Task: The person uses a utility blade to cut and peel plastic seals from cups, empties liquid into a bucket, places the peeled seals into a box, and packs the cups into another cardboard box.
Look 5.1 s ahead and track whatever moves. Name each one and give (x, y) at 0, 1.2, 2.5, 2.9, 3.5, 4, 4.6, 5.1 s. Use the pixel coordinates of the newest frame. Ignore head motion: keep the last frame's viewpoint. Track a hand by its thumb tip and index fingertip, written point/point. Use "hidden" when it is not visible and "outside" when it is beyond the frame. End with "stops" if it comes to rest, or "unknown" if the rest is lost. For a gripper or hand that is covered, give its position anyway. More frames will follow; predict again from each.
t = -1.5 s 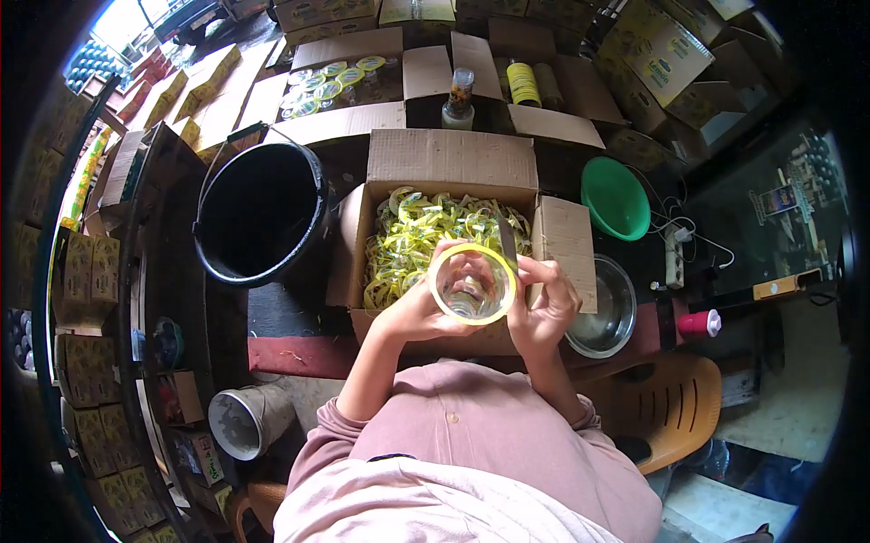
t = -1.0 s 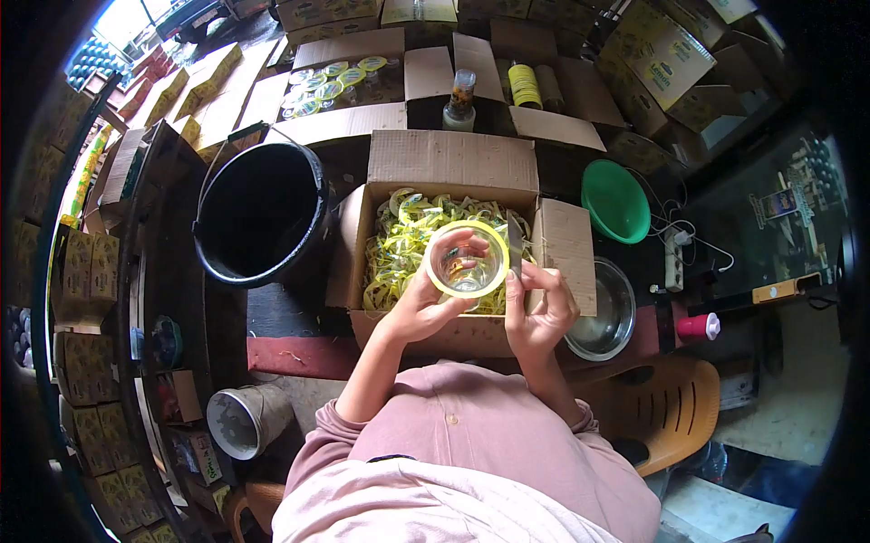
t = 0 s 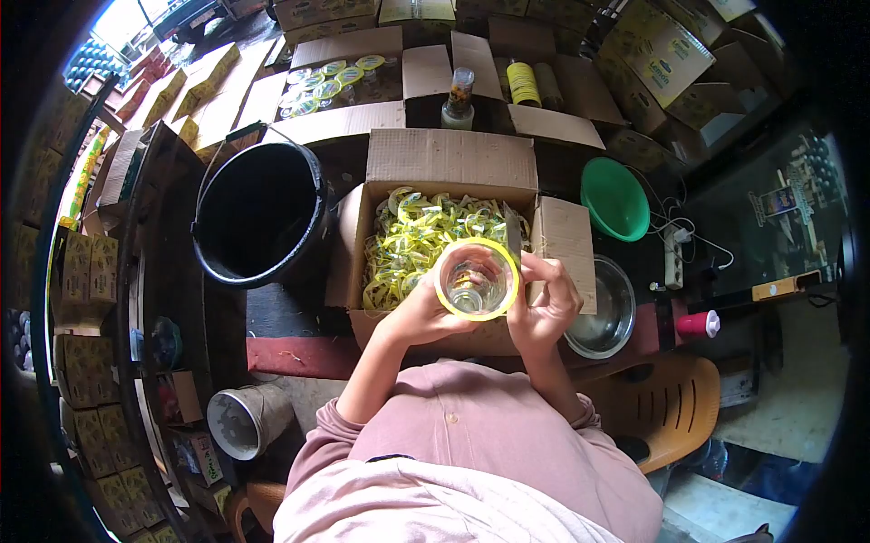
clear plastic cup with yellow rim: (476, 280) (476, 282) (468, 263) (476, 276) (480, 281) (477, 284) (471, 270) (469, 260)
left hand: (483, 318)/(486, 253) (483, 327)/(480, 256) (479, 305)/(467, 233) (480, 314)/(478, 248) (486, 325)/(488, 255) (488, 327)/(488, 258) (476, 308)/(443, 221) (479, 296)/(471, 228)

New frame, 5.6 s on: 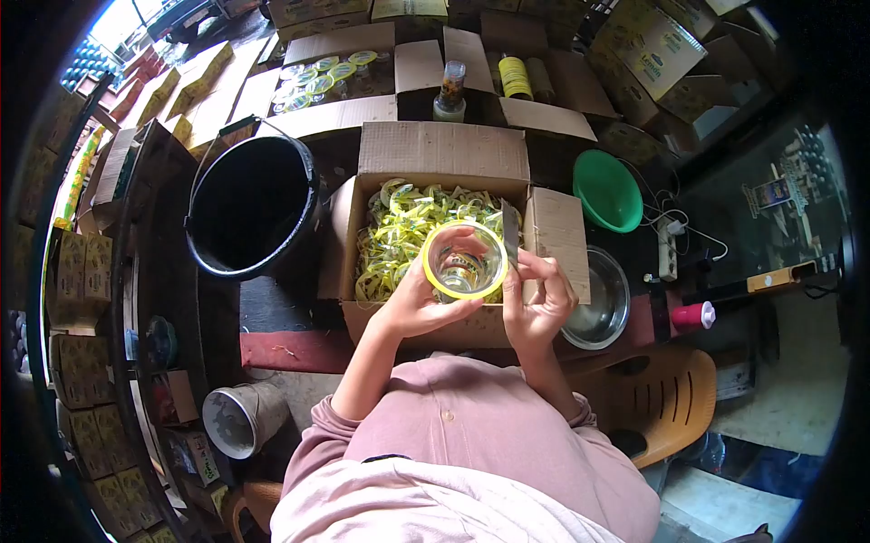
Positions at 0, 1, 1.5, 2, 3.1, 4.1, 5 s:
clear plastic cup with yellow rim: (464, 261) (476, 281) (427, 248) (423, 236) (422, 216) (419, 220) (275, 200)
utility blade: (510, 232) (510, 235) (490, 231) (547, 237) hidden hidden (533, 212)
left hand: (478, 300)/(471, 228) (481, 320)/(487, 251) (450, 279)/(433, 216) (442, 261)/(420, 211) (420, 242)/(419, 189) (418, 248)/(411, 191) (257, 216)/(269, 189)
right hand: (509, 267)/(515, 255) (510, 272)/(519, 258) (501, 252)/(536, 197) (547, 253)/(560, 237) (474, 214)/(479, 198) (462, 226)/(476, 222) (400, 217)/(411, 186)

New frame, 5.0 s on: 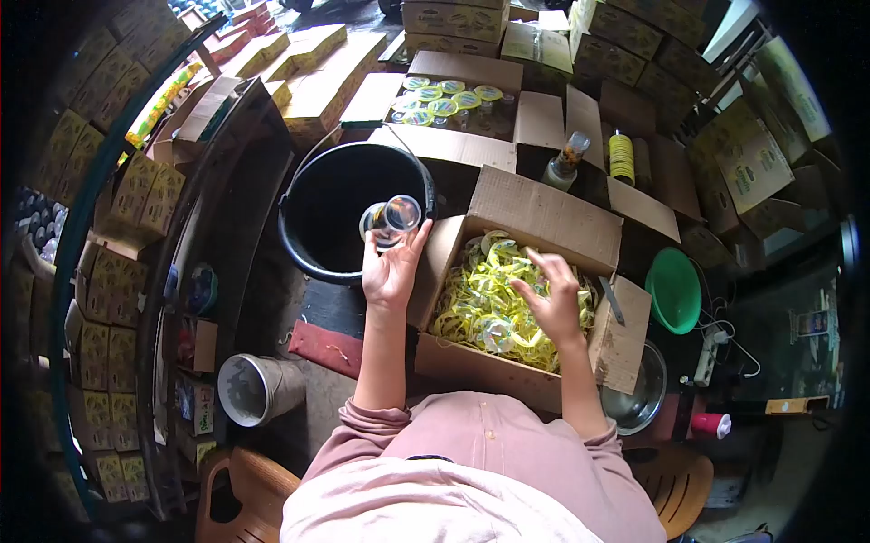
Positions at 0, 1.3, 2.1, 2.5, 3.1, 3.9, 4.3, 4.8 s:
clear plastic cup with yellow rim: (393, 220) (573, 144) stops
sealed cup with yellow lemon lid: (488, 94) (488, 94) (488, 94) (488, 94) (487, 94) (498, 56) (505, 289) (439, 350)
left hand: (369, 229)/(391, 207) (374, 222)/(360, 201) (371, 228)/(358, 205) (371, 228)/(356, 204) (371, 227)/(356, 206) (359, 224)/(338, 199) (510, 321)/(500, 246) (457, 373)/(456, 339)
right hand: (513, 282)/(530, 255) (565, 143)/(576, 132) (503, 109)/(508, 90) (478, 106)/(488, 94) (482, 105)/(485, 82) (514, 68)/(486, 42) (528, 322)/(482, 255) (629, 331)/(631, 329)

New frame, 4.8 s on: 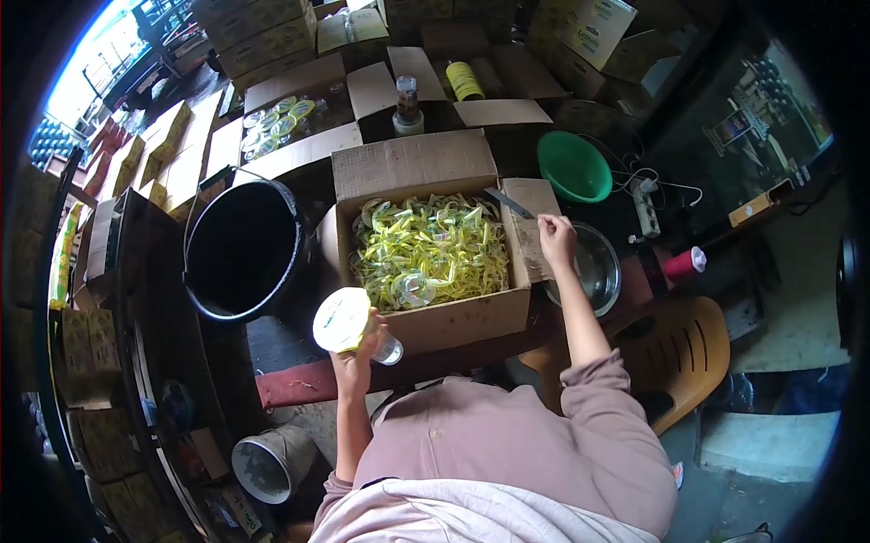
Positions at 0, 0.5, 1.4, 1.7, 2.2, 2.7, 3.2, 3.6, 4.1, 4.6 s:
utility blade: (511, 204) (508, 199) (285, 187) (229, 240) (221, 239) (223, 241) (240, 257) (246, 244) stops
sealed cup with yellow lemon lid: (348, 323) (231, 383) (224, 253) (215, 250) (221, 245) (222, 246) (222, 245) (235, 252) stops
left hand: (372, 334)/(360, 306) (250, 383)/(233, 359) (243, 256)/(225, 238) (237, 250)/(210, 235) (240, 248)/(213, 234) (241, 248)/(214, 234) (243, 252)/(214, 234) (253, 265)/(234, 236) stops
right hand: (539, 220)/(541, 217) (516, 211)/(521, 206) (291, 200)/(274, 182) (232, 257)/(216, 243) (226, 260)/(215, 249) (228, 261)/(212, 249) (251, 277)/(235, 265) (255, 236)/(235, 243) (250, 237)/(235, 248) (260, 232)/(239, 250)

